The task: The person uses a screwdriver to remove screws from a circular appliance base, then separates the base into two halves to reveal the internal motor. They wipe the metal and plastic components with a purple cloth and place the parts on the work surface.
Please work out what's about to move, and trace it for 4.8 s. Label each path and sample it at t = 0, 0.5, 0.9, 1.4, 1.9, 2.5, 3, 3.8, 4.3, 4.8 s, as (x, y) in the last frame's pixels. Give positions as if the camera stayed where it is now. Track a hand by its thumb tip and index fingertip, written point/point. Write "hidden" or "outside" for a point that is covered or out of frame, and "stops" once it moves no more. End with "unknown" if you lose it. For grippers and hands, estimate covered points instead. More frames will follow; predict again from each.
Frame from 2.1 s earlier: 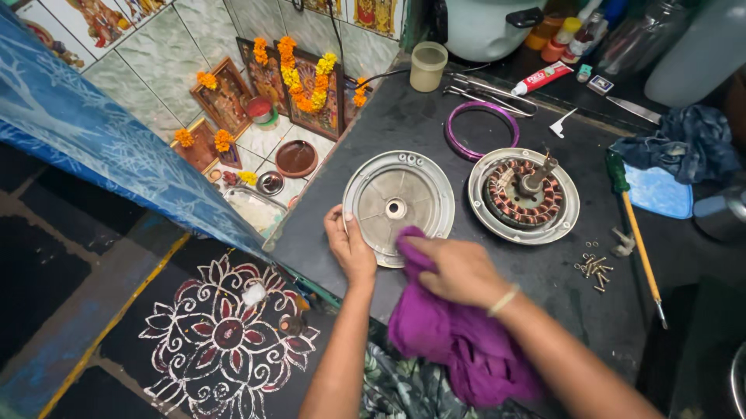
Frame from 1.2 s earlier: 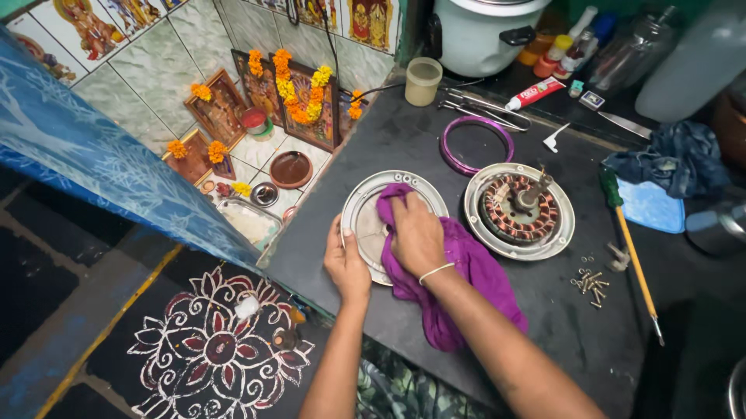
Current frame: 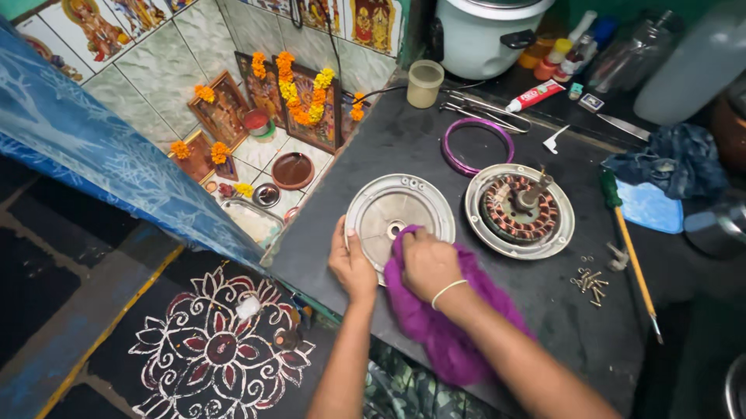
round cream metal motor cover: (399, 229) (397, 234) (399, 230) (400, 214) (414, 236) (427, 248) (430, 252) (433, 252) (414, 270) (430, 249)
purple cloth: (449, 312) (491, 301) (500, 306) (486, 322) (498, 278) (469, 264) (491, 262) (490, 259) (510, 265) (462, 280)
left hand: (351, 230)/(345, 218) (356, 232)/(345, 219) (410, 280)/(383, 229) (414, 250)/(423, 220) (388, 248)/(401, 233) (429, 290)/(437, 255) (440, 289)/(457, 256) (441, 292)/(456, 253) (432, 297)/(434, 254) (437, 303)/(439, 277)
right hand: (409, 261)/(412, 247) (520, 258)/(513, 220) (521, 254)/(520, 222) (479, 301)/(466, 265) (517, 242)/(517, 213) (458, 193)/(459, 169) (455, 227)/(446, 201) (455, 219)/(451, 211) (431, 262)/(431, 252) (467, 189)/(464, 210)

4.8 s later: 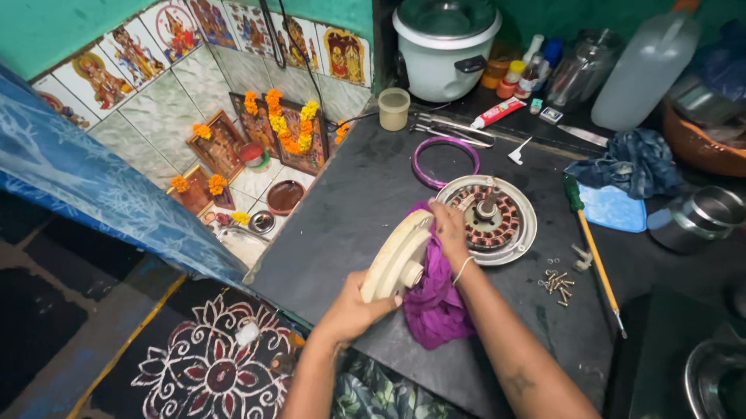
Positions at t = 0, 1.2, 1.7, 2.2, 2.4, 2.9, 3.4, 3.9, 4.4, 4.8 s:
round cream metal motor cover: (397, 256) (368, 273) (376, 263) (381, 254) (385, 253) (377, 262) (358, 258) (366, 237) (333, 263) (318, 239)
purple cloth: (434, 285) (433, 244) (437, 242) (410, 256) (411, 256) (411, 258) (420, 235) (392, 245) (391, 229) (406, 240)
left hand: (400, 304)/(403, 280) (388, 295)/(390, 282) (389, 286)/(395, 260) (388, 296)/(391, 262) (390, 279)/(366, 231) (419, 311)/(405, 236) (376, 265)/(375, 254) (369, 270)/(373, 253) (352, 265)/(356, 260) (307, 250)/(317, 239)
right hand: (431, 198)/(431, 218) (364, 241)/(369, 234) (384, 228)/(385, 227) (407, 186)/(405, 204) (411, 190)/(414, 212) (415, 197)/(420, 216) (353, 235)/(360, 226) (387, 181)/(384, 189) (325, 229)/(326, 223) (362, 212)/(371, 201)

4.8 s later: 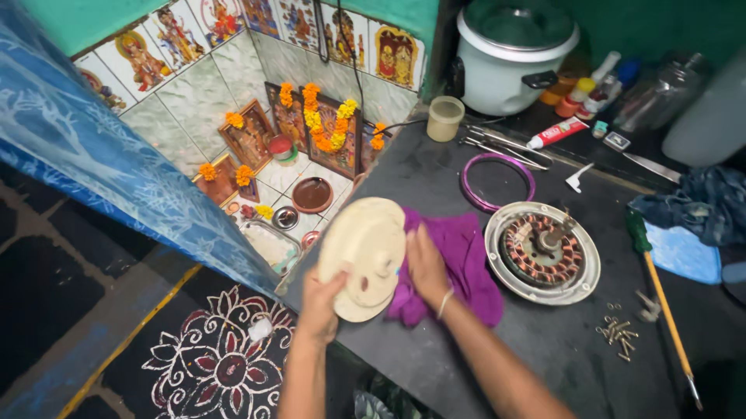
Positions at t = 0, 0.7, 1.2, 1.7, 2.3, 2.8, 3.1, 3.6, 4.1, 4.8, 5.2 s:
round cream metal motor cover: (362, 258) (395, 273) (403, 277) (404, 262) (394, 261) (402, 259) (402, 264) (389, 256) (397, 259) (401, 258) (384, 255)
purple cloth: (455, 265) (456, 291) (465, 317) (453, 385) (428, 297) (452, 327) (524, 362) (470, 296) (476, 292) (506, 382) (439, 297)
left hand: (351, 270)/(361, 258) (374, 257)/(383, 241) (366, 258)/(381, 246) (360, 254)/(373, 239) (342, 255)/(379, 240) (327, 260)/(369, 246) (352, 254)/(378, 242) (360, 255)/(368, 242) (367, 259)/(369, 238) (366, 260)/(366, 239) (361, 254)/(369, 239)
right hand: (409, 231)/(417, 217) (410, 232)/(410, 209) (435, 261)/(443, 240) (419, 317)/(416, 301) (365, 254)/(370, 229) (386, 337)/(362, 310) (465, 324)/(440, 307) (377, 271)/(386, 245) (420, 220)/(438, 204) (417, 342)/(419, 311) (389, 229)/(404, 213)

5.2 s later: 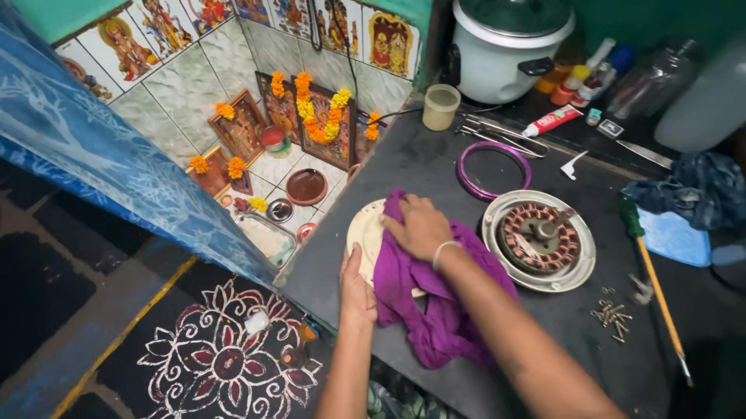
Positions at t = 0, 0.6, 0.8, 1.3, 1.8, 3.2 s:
round cream metal motor cover: (379, 244) (388, 257) (383, 255) (382, 257) (389, 243) (398, 248)
purple cloth: (434, 285) (438, 282) (440, 277) (438, 276) (452, 277) (504, 372)
left hand: (356, 244)/(364, 228) (347, 244)/(369, 234) (363, 249)/(365, 230) (367, 251)/(367, 232) (321, 250)/(368, 231) (359, 250)/(362, 230)
right hand: (383, 218)/(399, 203) (370, 250)/(366, 227) (367, 236)/(372, 212) (371, 231)/(373, 208) (395, 310)/(375, 294) (418, 330)/(417, 304)

